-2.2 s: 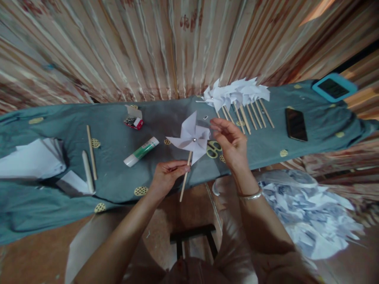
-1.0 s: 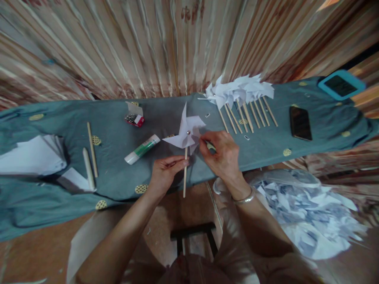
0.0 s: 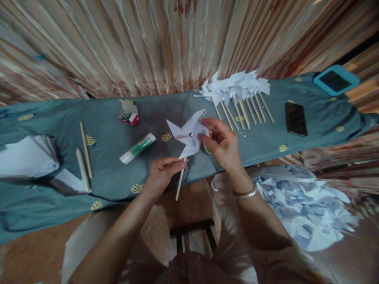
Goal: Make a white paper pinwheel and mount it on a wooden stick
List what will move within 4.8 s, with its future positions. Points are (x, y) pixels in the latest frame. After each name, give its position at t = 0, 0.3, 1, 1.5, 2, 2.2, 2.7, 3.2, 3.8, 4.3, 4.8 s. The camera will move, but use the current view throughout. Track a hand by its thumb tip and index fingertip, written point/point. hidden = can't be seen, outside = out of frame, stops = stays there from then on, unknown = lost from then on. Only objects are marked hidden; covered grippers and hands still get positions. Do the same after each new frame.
white paper pinwheel with center tack: (191, 135) (189, 134) (184, 131) (192, 136) (192, 136) (189, 134) (193, 138) (195, 137) (194, 137) (195, 138) (189, 147)
wooden stick: (182, 174) (182, 172) (181, 168) (181, 174) (181, 174) (180, 172) (181, 173) (182, 169) (181, 171) (182, 169) (170, 147)
left hand: (189, 163)/(187, 160) (189, 162)/(187, 158) (187, 159)/(184, 156) (190, 163)/(187, 161) (189, 163)/(186, 161) (187, 162)/(184, 160) (191, 165)/(187, 162) (189, 162)/(186, 161) (189, 163)/(186, 161) (189, 164)/(187, 163) (175, 150)/(173, 148)
right hand: (200, 135)/(200, 123) (205, 134)/(200, 128) (198, 140)/(194, 136) (204, 133)/(205, 130) (205, 134)/(204, 137) (211, 129)/(209, 134) (201, 133)/(202, 134) (205, 130)/(206, 136) (201, 132)/(203, 134) (196, 141)/(200, 139) (192, 149)/(196, 150)

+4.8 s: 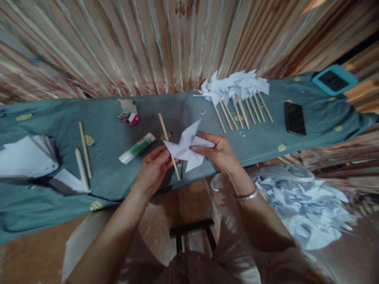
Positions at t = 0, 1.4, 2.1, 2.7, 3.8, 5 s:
white paper pinwheel with center tack: (189, 147) (187, 170) (196, 166) (198, 165) (175, 175) (175, 176)
wooden stick: (169, 147) (180, 159) (192, 160) (195, 159) (169, 215) (169, 216)
left hand: (175, 150)/(173, 148) (181, 165)/(183, 165) (184, 173)/(182, 180) (184, 173)/(182, 180) (176, 205)/(174, 198) (175, 205)/(174, 197)
right hand: (191, 149)/(196, 149) (195, 170)/(191, 166) (212, 169)/(205, 162) (208, 166)/(204, 161) (177, 173)/(176, 172) (176, 173)/(176, 170)

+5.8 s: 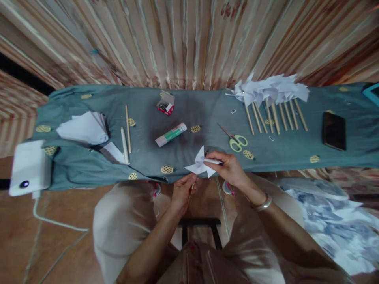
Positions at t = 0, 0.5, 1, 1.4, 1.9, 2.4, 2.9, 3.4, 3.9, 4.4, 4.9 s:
white paper pinwheel with center tack: (200, 164) (201, 167) (204, 170) (208, 171) (209, 170) (205, 164) (202, 164) (202, 167) (205, 166) stops
wooden stick: (192, 185) (197, 176) (201, 167) (204, 170) (204, 171) (195, 192) (196, 197) (198, 200) (198, 200) (200, 199) (200, 197)
left hand: (199, 176)/(198, 178) (198, 175)/(198, 178) (200, 177)/(199, 183) (200, 182)/(200, 186) (201, 180)/(202, 179) (203, 179)/(200, 181) (206, 183)/(200, 180) (205, 186)/(202, 182) (207, 186)/(203, 182) stops
right hand: (204, 163)/(204, 163) (205, 169)/(204, 168) (213, 169)/(204, 166) (217, 169)/(208, 165) (216, 169)/(208, 164) (206, 164)/(204, 163) (204, 163)/(202, 160) (205, 166)/(205, 162) stops

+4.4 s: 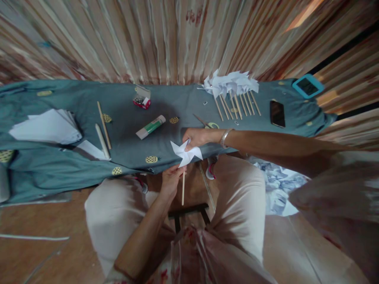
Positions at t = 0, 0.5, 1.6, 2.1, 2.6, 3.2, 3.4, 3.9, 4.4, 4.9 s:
white paper pinwheel with center tack: (186, 153) (186, 153) (186, 153) (186, 152) (186, 153) (185, 152) (185, 153) (185, 155) (191, 160) (190, 161)
wooden stick: (184, 180) (185, 178) (188, 179) (191, 178) (191, 179) (187, 179) (188, 179) (184, 168) (176, 163) (178, 161)
left hand: (189, 166)/(186, 164) (189, 166)/(187, 164) (190, 164)/(189, 165) (192, 164)/(190, 165) (191, 164)/(190, 164) (192, 165)/(188, 163) (193, 165)/(189, 163) (187, 163)/(186, 161) (182, 160)/(182, 156) (190, 164)/(185, 160)
right hand: (187, 152)/(188, 151) (187, 151)/(189, 151) (186, 151)/(187, 151) (186, 151)/(188, 150) (186, 151)/(188, 150) (185, 151)/(191, 150) (184, 152)/(189, 149) (190, 154)/(192, 154) (203, 162)/(196, 161) (201, 162)/(195, 161)

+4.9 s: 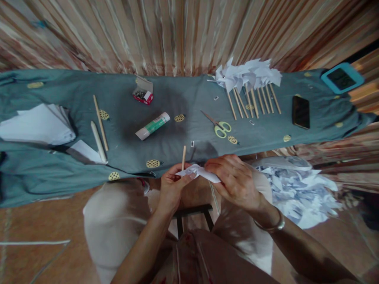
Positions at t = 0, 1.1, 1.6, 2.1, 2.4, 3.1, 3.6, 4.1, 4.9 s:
wooden stick: (182, 170) (184, 172) (186, 168) (194, 168) (199, 163) (197, 167) (205, 163) stops
left hand: (197, 175)/(191, 168) (196, 174)/(193, 173) (187, 167)/(193, 170) (192, 172)/(195, 177) (194, 173)/(192, 185) (194, 175)/(192, 178) (196, 175)/(196, 179) (196, 176)/(196, 178) (197, 176)/(195, 181)
right hand: (211, 175)/(204, 173) (205, 174)/(203, 174) (212, 174)/(206, 173) (217, 176)/(209, 171) (218, 170)/(211, 167) (216, 176)/(211, 172) (216, 171)/(211, 166) stops

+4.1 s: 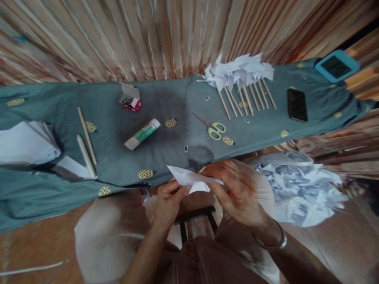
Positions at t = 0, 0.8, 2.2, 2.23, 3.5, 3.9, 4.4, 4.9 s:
white paper pinwheel with center tack: (195, 179) (194, 180) (197, 177) (197, 176) (184, 161) stops
wooden stick: (201, 170) (201, 171) (201, 169) (201, 169) (185, 197) (187, 198) (191, 197) (196, 194)
left hand: (191, 185)/(191, 186) (192, 185)/(191, 190) (192, 184)/(192, 185) (192, 184)/(192, 184) (191, 181)/(187, 177) (191, 183)/(188, 178) (193, 182)/(189, 177) (195, 181)/(192, 178)
right hand: (208, 180)/(203, 177) (210, 181)/(203, 176) (208, 177)/(204, 175) (207, 176)/(204, 174) (187, 159)/(188, 157) stops

